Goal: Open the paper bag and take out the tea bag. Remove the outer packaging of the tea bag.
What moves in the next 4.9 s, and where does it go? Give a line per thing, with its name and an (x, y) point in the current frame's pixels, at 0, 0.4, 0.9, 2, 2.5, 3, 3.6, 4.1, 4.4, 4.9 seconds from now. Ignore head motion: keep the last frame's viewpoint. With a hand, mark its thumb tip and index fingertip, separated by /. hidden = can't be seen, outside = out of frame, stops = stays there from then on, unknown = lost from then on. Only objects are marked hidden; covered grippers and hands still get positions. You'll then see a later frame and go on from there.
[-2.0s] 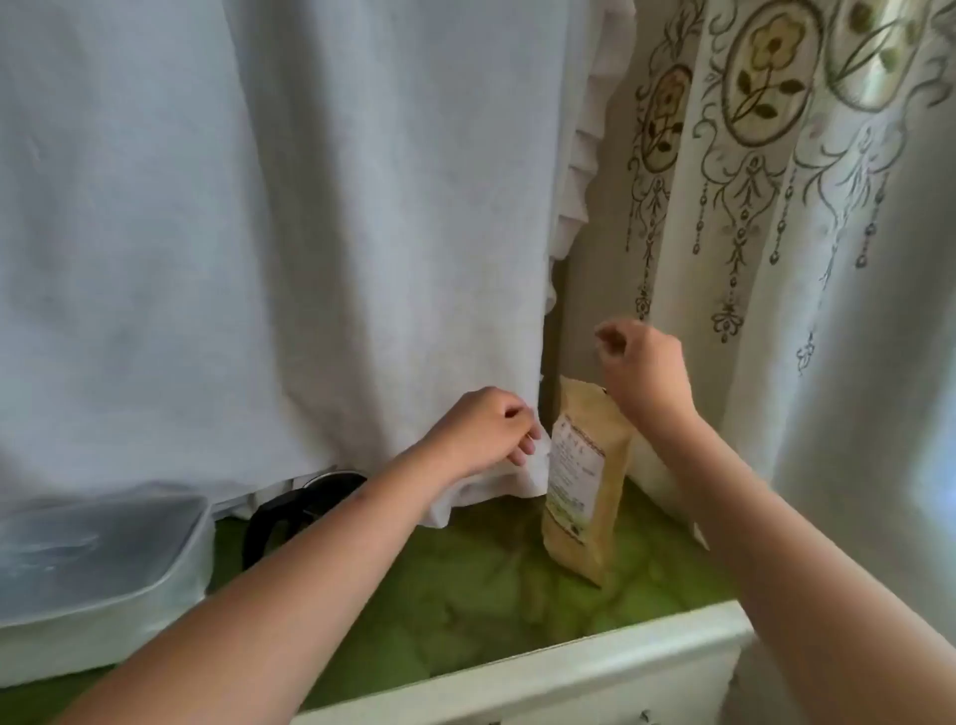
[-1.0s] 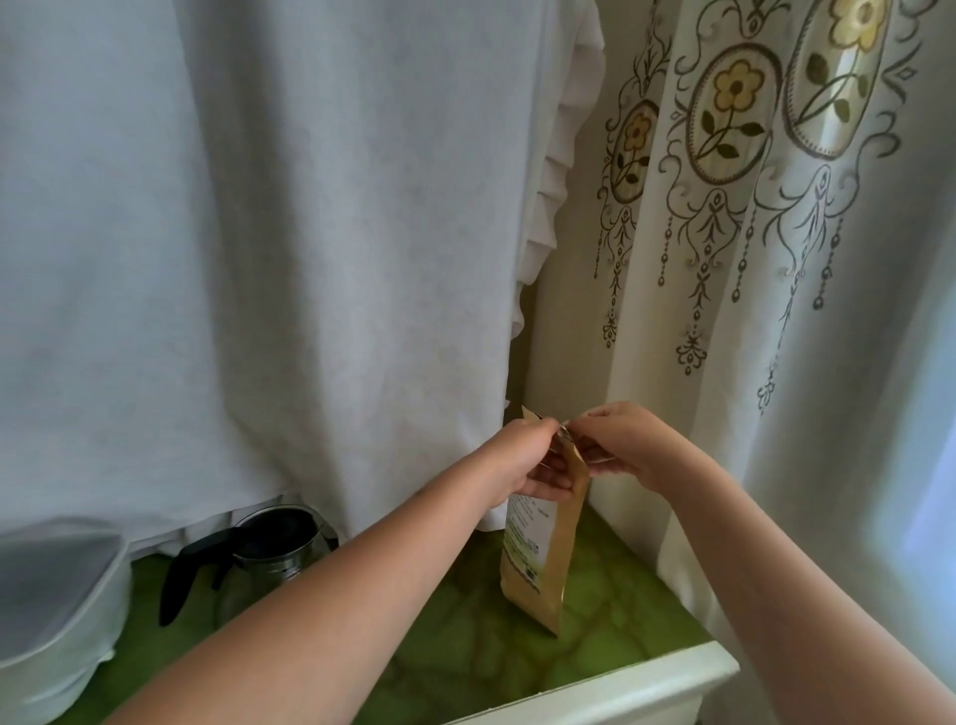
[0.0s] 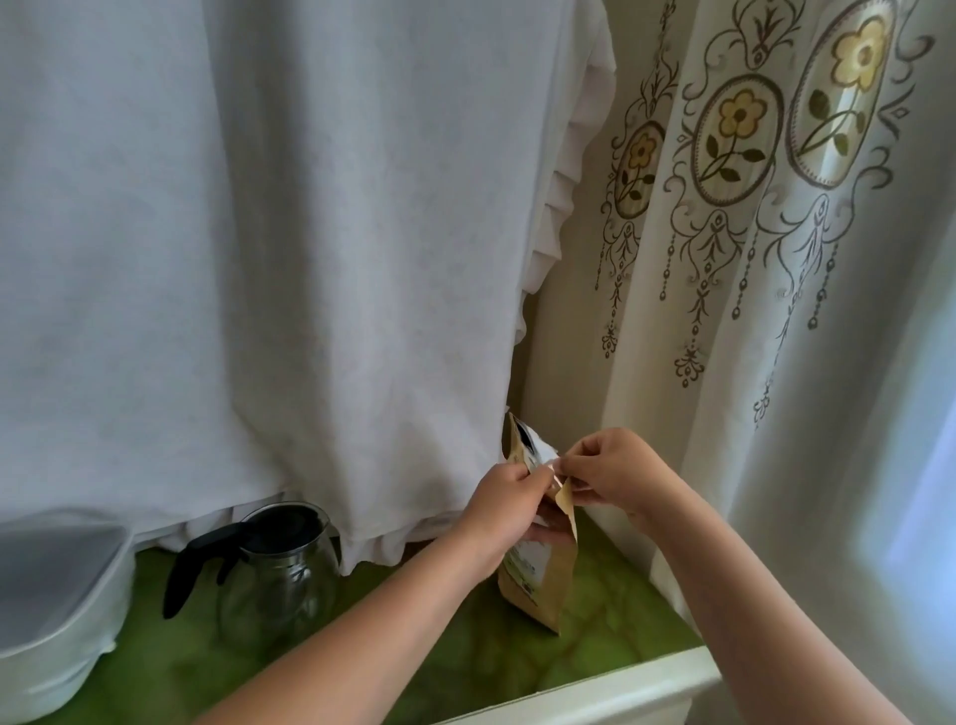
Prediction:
brown paper bag: (544, 538) (533, 533) (524, 537) (527, 546) (511, 519) (523, 512) (518, 502) stops
translucent tea bag wrapper: hidden hidden hidden hidden (578, 441) (587, 479) (447, 479) (316, 556) (328, 561) (327, 571)
tea bag with teal tag: hidden hidden hidden hidden (557, 449) (570, 474) (419, 462) (297, 544) (309, 553) (310, 567)
left hand: (549, 463)/(566, 492) (516, 496)/(539, 509) (487, 518)/(485, 559) (499, 552)/(487, 592) (493, 451)/(487, 487) (533, 408)/(512, 430) (440, 515)/(451, 493) (322, 591)/(331, 559) (335, 606)/(338, 568) (334, 613)/(336, 583)
right hand: (555, 462)/(556, 475) (554, 481)/(551, 500) (582, 514)/(583, 542) (555, 539)/(537, 533) (606, 455)/(588, 440) (611, 483)/(618, 495) (484, 488)/(461, 491) (337, 584)/(309, 577) (343, 595)/(331, 574) (345, 602)/(335, 585)

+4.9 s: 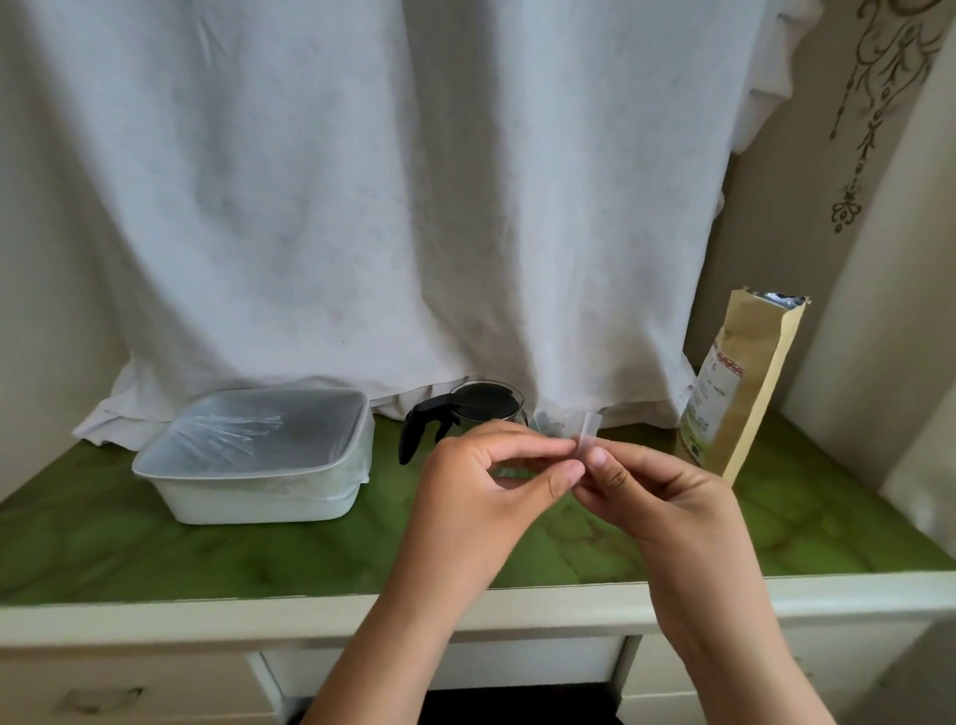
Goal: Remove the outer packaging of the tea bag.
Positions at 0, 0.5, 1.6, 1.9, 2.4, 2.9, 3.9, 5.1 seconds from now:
translucent tea bag wrapper: (568, 429) (549, 430) (536, 466) (536, 469) (549, 474) (530, 490) (465, 482) (240, 406)
tea bag with teal tag: (551, 425) (543, 426) hidden hidden (542, 474) (528, 491) (500, 482) (494, 477)
left hand: (577, 467)/(574, 442) (565, 468)/(567, 447) (531, 477)/(528, 482) (521, 477)/(520, 483) (552, 505)/(542, 444) (491, 479)/(511, 477) (494, 479)/(502, 459) (293, 411)/(279, 389)
right hand: (592, 457)/(578, 442) (575, 456)/(562, 455) (552, 485)/(553, 499) (545, 483)/(555, 489) (569, 489)/(532, 450) (549, 496)/(535, 479) (533, 493)/(530, 455) (494, 491)/(493, 490)

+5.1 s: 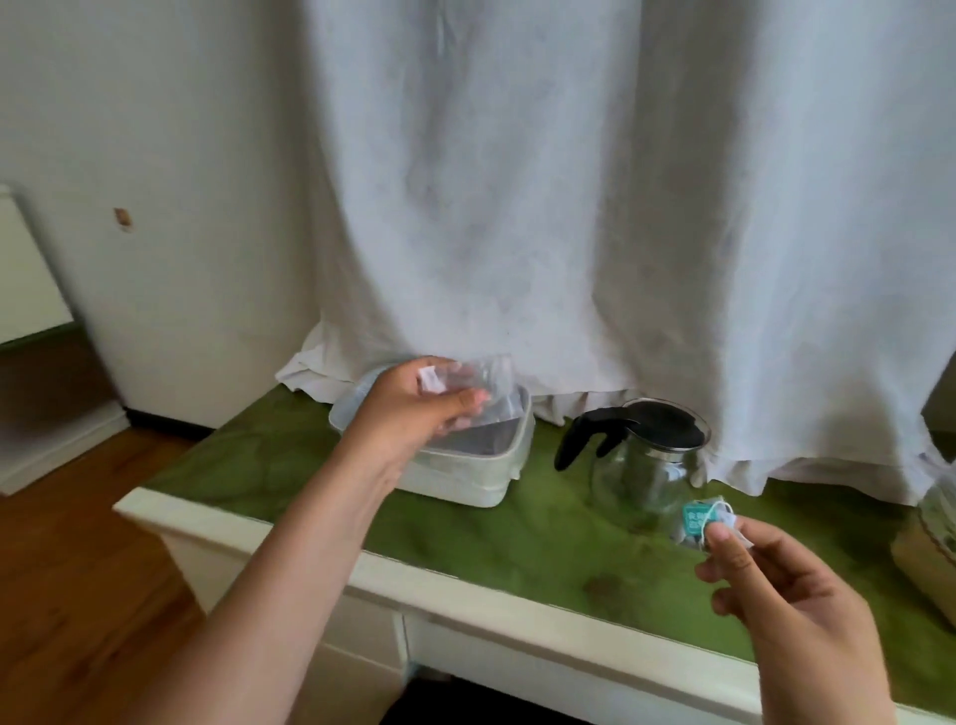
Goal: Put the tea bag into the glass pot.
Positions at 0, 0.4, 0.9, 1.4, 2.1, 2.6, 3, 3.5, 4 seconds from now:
translucent tea bag wrapper: (474, 392) (432, 404) (440, 428) stops
tea bag with teal tag: (707, 522) (649, 521) (663, 518) (800, 557) (812, 509) (674, 416) hidden hidden hidden
black lid of the glass pot: (663, 425) (663, 425) (663, 425) (674, 426) (657, 373) (584, 354) (574, 356) (637, 368) (665, 419)
left hand: (485, 400)/(475, 375) (441, 418)/(435, 385) (474, 370)/(460, 344) (701, 467)/(710, 433) (686, 413)/(688, 365) (607, 396)/(608, 323) (599, 394)/(595, 322) (661, 398)/(649, 339) (694, 445)/(685, 389)
right hand: (707, 538)/(702, 536) (640, 527)/(644, 534) (685, 533)/(669, 512) (796, 573)/(800, 568) (817, 514)/(814, 514) (682, 399)/(687, 412) (669, 411)/(673, 419) (736, 399)/(711, 404) (747, 418)/(708, 425)

